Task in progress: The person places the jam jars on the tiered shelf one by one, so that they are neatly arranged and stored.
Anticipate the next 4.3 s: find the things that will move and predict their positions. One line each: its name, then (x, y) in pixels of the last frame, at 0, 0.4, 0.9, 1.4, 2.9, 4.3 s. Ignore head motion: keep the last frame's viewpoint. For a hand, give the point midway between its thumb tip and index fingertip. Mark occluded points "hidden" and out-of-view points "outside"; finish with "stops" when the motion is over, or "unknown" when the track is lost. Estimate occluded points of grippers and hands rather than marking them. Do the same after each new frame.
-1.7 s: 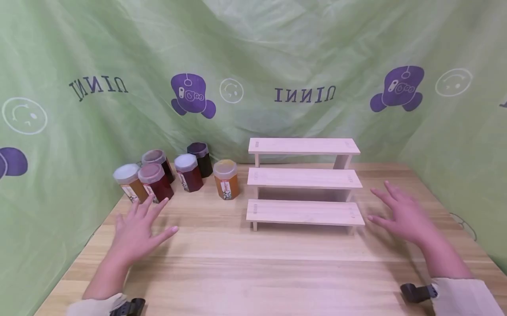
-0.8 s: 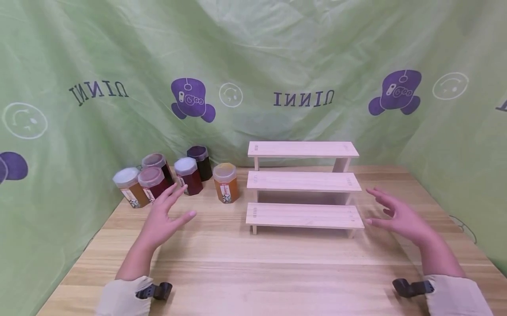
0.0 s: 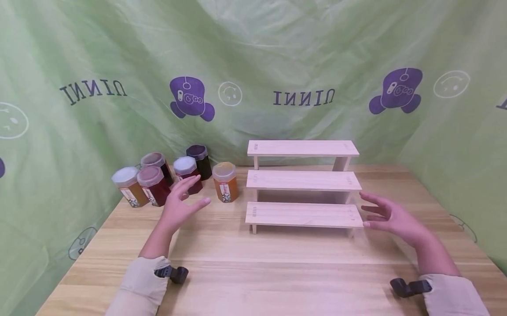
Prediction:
left hand: (203, 188) (208, 183) (215, 181) (220, 175) (222, 181) (230, 173)

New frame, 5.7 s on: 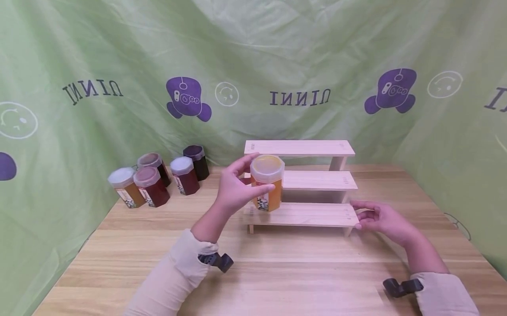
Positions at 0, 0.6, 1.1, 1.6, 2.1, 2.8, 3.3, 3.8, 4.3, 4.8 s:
orange jam jar: (267, 183) (288, 179) (302, 163) (310, 142) (314, 137) (318, 132) (325, 128) stops
left hand: (266, 169) (289, 165) (302, 148) (312, 126) (315, 120) (316, 119) (320, 119) (321, 128) (320, 136) (310, 146)

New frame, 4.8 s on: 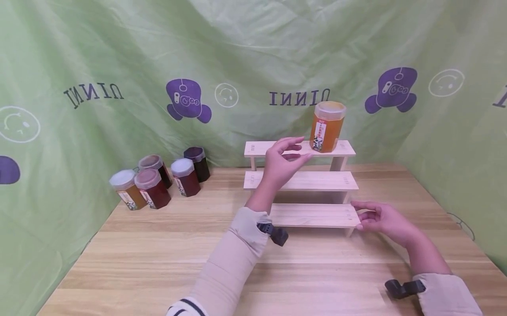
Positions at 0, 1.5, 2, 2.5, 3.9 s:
left hand: (309, 146) (260, 175) (241, 176) (220, 177) (184, 174)

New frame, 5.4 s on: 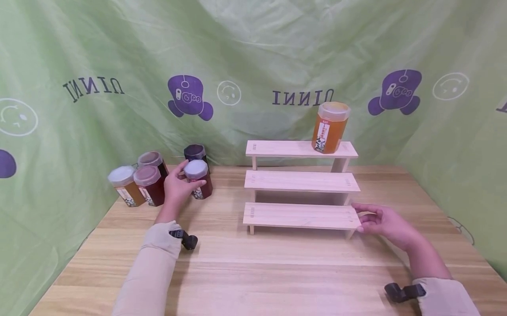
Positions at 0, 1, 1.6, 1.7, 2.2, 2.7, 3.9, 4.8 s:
red jam jar with white lid: (199, 179) (207, 185) (210, 181) (211, 180) (215, 174) (222, 167) (246, 143) (264, 131)
left hand: (194, 170) (203, 175) (206, 171) (207, 169) (210, 163) (217, 154) (243, 128) (262, 118)

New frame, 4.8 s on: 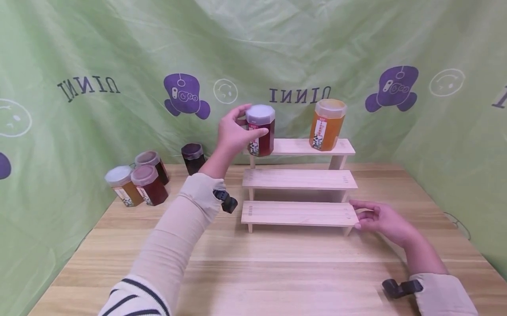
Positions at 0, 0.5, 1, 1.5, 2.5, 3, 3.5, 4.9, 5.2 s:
left hand: (259, 116) (260, 113) (260, 112) (250, 120) (240, 146) (236, 156) (228, 168) (191, 176) (178, 177)

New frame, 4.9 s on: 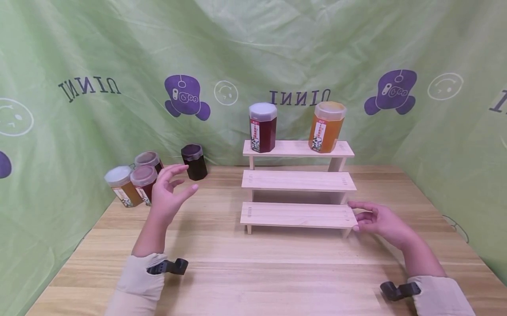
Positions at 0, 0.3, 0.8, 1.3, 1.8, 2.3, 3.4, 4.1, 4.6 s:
red jam jar with pinkish lid: (146, 184) (146, 184) (146, 184) (146, 184) (146, 184) (150, 185) (156, 185) stops
left hand: (191, 177) (177, 178) (157, 179) (144, 181) (141, 181) (143, 181) (147, 178) (149, 180) (150, 182)

